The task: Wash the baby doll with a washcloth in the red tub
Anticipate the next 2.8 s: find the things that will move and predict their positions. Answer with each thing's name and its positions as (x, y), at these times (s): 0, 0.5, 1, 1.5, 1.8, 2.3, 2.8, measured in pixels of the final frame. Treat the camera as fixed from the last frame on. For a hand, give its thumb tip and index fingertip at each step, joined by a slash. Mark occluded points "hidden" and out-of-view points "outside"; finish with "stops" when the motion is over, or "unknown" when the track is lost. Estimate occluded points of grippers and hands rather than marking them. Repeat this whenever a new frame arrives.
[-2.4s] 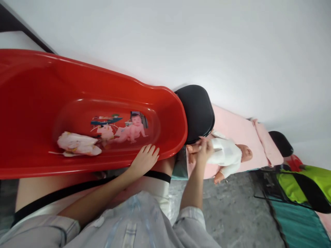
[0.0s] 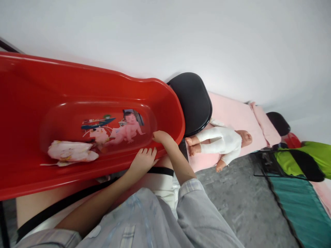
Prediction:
right hand: (153, 138)/(153, 138) (152, 140)/(152, 139) (149, 136)/(147, 138) (196, 139)/(189, 138) (248, 149)/(244, 149) (252, 147)/(232, 138) (253, 148)/(242, 137)

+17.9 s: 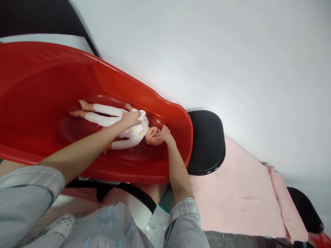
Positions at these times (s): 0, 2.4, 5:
pale pink washcloth: (139, 124) hidden (143, 131)

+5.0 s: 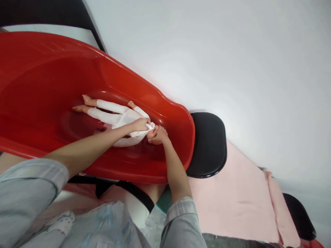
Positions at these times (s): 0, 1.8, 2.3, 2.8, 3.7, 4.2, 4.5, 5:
baby doll with white body: (129, 123) (135, 126) stops
pale pink washcloth: (145, 130) hidden (133, 153) (146, 118) (102, 113) (144, 121) (139, 123) (119, 114)
left hand: (147, 128)/(151, 126) (105, 116)/(111, 106) (97, 119)/(109, 103) (99, 119)/(109, 106) (99, 120)/(108, 107) (97, 121)/(106, 107) stops

